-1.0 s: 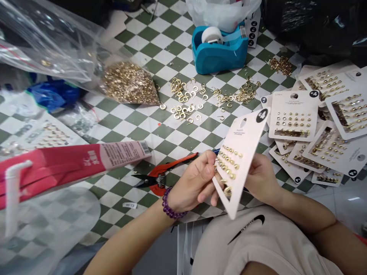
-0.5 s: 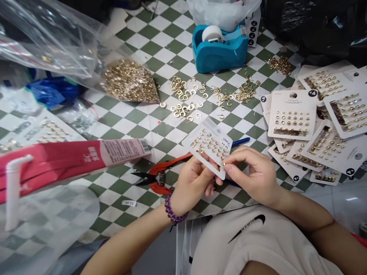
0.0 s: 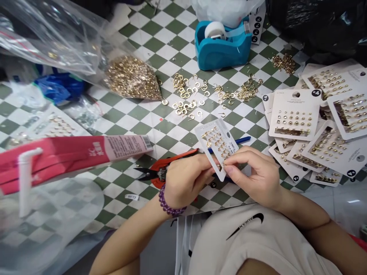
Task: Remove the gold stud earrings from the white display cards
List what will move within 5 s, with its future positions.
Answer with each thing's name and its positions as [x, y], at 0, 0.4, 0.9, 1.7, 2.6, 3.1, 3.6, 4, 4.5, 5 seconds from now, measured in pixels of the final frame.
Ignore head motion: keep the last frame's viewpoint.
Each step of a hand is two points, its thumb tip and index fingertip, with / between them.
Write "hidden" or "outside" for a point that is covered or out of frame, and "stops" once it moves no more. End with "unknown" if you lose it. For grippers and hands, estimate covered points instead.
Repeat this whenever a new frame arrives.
white earring display card: [217, 147] [233, 139] [247, 131] [249, 133] [249, 136] [251, 141] [243, 143] [253, 134] [258, 125] [257, 126]
left hand: [215, 167]/[220, 166] [242, 156]/[221, 161] [249, 147]/[245, 155] [243, 146]/[243, 156] [247, 147]/[242, 165] [241, 155]/[242, 170] [256, 160]/[242, 169] [201, 115]/[201, 113] [204, 116]/[201, 117] [243, 140]/[248, 131]
right hand: [228, 164]/[227, 167] [248, 154]/[245, 155] [263, 143]/[261, 144] [261, 150]/[257, 147] [262, 153]/[256, 154] [256, 157]/[257, 156] [265, 165]/[266, 165] [269, 151]/[281, 136] [270, 143]/[284, 123] [267, 150]/[281, 131]

